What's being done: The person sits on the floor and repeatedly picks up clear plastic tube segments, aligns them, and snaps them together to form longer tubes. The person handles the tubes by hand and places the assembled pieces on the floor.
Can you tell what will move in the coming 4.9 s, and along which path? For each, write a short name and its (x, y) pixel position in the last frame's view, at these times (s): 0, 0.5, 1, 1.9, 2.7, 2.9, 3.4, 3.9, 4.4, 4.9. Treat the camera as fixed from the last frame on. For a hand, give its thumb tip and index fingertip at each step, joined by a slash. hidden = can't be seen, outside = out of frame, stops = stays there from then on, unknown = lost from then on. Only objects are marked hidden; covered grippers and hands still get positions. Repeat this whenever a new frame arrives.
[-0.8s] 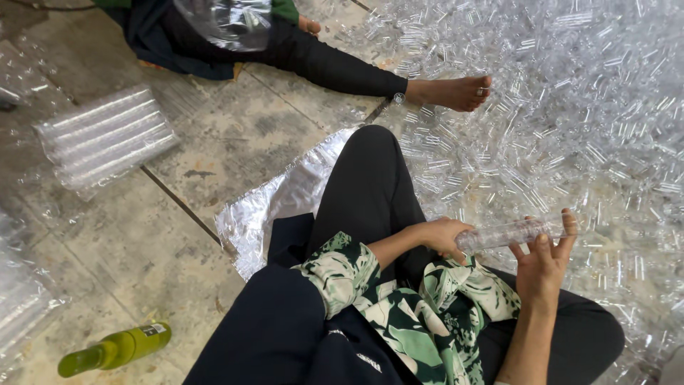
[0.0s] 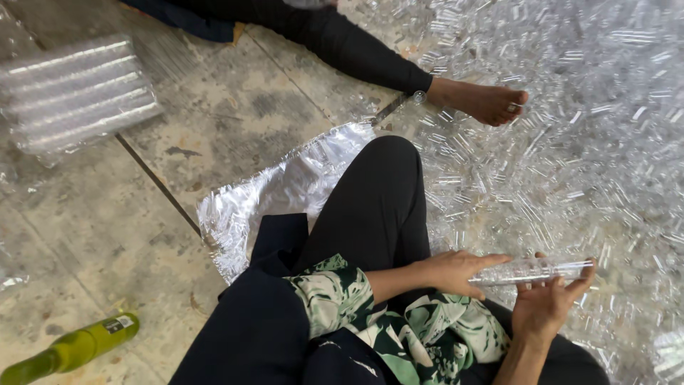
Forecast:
clear plastic tube stacks: (531, 273) (514, 274) (509, 273) (490, 280) outside outside outside outside outside outside
left hand: (480, 301)/(508, 256) (484, 311)/(479, 277) (482, 310)/(474, 275) (489, 301)/(486, 300) (452, 283)/(455, 282) (466, 301)/(471, 294) outside outside outside outside
right hand: (560, 282)/(587, 268) (541, 275)/(559, 257) (547, 270)/(558, 255) (516, 284)/(537, 250) outside outside outside outside outside outside

